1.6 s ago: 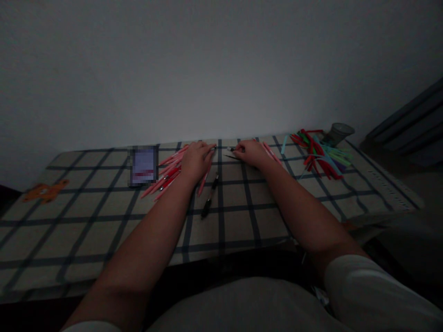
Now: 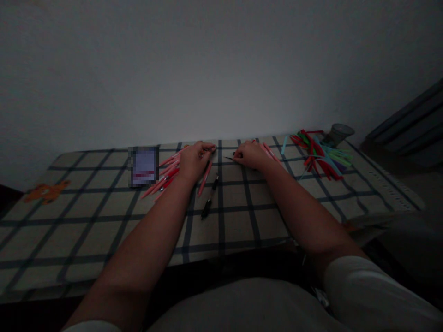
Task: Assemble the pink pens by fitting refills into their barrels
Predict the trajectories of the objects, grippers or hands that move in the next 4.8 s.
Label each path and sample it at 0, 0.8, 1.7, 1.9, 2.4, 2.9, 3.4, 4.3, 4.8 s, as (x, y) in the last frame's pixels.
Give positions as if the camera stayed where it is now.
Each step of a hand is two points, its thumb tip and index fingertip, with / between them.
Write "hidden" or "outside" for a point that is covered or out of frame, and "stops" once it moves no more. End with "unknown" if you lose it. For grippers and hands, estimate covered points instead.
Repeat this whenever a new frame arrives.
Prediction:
black pen barrel: (204, 153) (204, 154) (210, 156) (212, 157) (211, 156) (211, 157) (205, 151) stops
thin pen refill: (232, 159) (233, 137) (229, 141) (226, 146) (223, 147) (222, 150) (218, 139) (219, 141) (216, 143)
left hand: (210, 150)/(212, 147) (211, 151)/(216, 147) (218, 155)/(221, 149) (218, 156)/(223, 148) (219, 155)/(220, 149) (218, 155)/(223, 149) (212, 148)/(213, 141) (212, 148)/(214, 142) (208, 148)/(211, 143)
right hand: (236, 158)/(236, 160) (227, 140)/(229, 143) (224, 144)/(225, 144) (220, 152)/(220, 150) (222, 149)/(224, 148) (223, 149)/(224, 151) (219, 164)/(218, 167) (223, 173)/(220, 175) (232, 144)/(228, 142)

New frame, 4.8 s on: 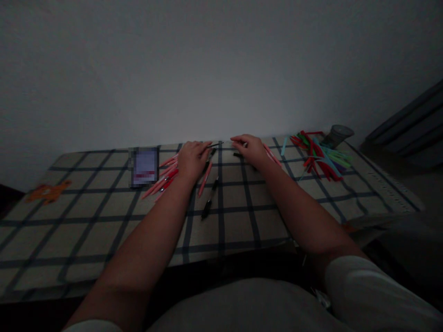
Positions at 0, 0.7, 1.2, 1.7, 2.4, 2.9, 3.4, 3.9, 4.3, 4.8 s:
thin pen refill: (216, 144) (218, 147) stops
left hand: (209, 148)/(212, 143) (210, 150)/(213, 145) (211, 151)/(215, 146) (211, 151)/(215, 147) (211, 150)/(214, 146) (212, 153)/(215, 149) (215, 157)/(220, 152) (212, 153)/(215, 149) stops
right hand: (232, 145)/(229, 143) (231, 146)/(228, 147) stops

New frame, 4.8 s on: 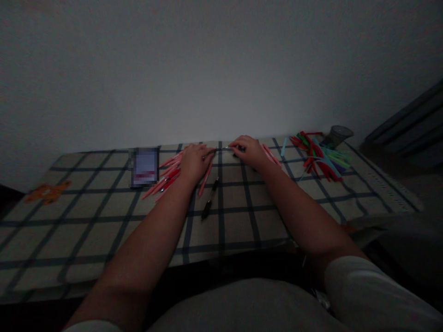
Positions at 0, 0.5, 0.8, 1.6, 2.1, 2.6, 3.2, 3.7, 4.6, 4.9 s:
right hand: (231, 149)/(227, 150) (231, 149)/(227, 150) (231, 149)/(228, 150) (229, 152)/(224, 153) (227, 155)/(223, 156) (238, 155)/(238, 153) (239, 157)/(238, 156) (237, 150)/(234, 148) (236, 149)/(233, 148) (234, 151)/(230, 150)

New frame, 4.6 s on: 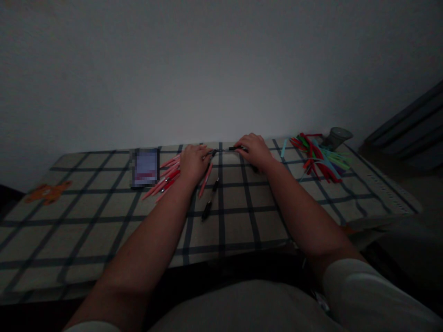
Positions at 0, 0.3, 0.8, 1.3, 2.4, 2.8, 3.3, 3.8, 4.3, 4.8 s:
black pen grip section: (236, 148) (234, 150) (226, 154) (224, 153) stops
right hand: (236, 150)/(234, 149) (234, 152)/(231, 151) (227, 157)/(225, 156) (224, 157)/(223, 152) (227, 153)/(228, 151) (227, 153)/(229, 156) (227, 150)/(229, 159) (227, 151)/(229, 156) (225, 152)/(228, 157) (224, 153)/(231, 160)

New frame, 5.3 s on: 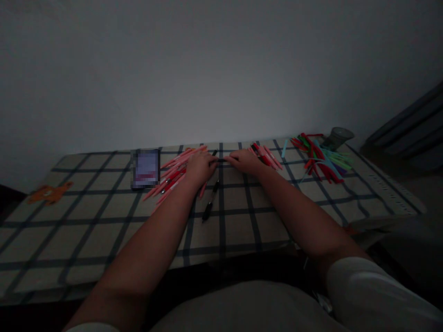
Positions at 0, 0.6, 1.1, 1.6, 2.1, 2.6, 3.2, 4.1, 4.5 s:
black pen barrel: (215, 160) (214, 157) (214, 156) (214, 157) (214, 156) (214, 155) (217, 154) (253, 164) (252, 164)
black pen grip section: (222, 160) (222, 156) (221, 154) (222, 155) (222, 156) (222, 152) (233, 139) (247, 154) (247, 154)
right hand: (224, 158)/(232, 166) (225, 155)/(228, 160) (225, 155)/(227, 156) (225, 154)/(229, 161) (225, 154)/(229, 160) (225, 150)/(232, 158) (229, 137)/(232, 145) (248, 147)/(252, 150) (248, 150)/(252, 150)

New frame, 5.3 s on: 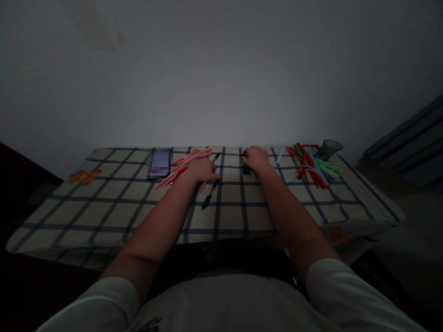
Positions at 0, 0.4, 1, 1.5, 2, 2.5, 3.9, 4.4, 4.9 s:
black pen: (210, 195) (209, 192) (206, 162) (219, 154) (220, 156) stops
left hand: (220, 176)/(212, 177) (217, 183)/(210, 181) (215, 155)/(212, 152) (218, 159)/(219, 154) stops
right hand: (244, 156)/(244, 154) (241, 161)/(239, 155) (225, 146)/(224, 153) (220, 147)/(224, 159) (224, 146)/(231, 160) (222, 146)/(230, 160) (222, 152)/(227, 165) (223, 154)/(229, 165) (223, 161)/(223, 161)

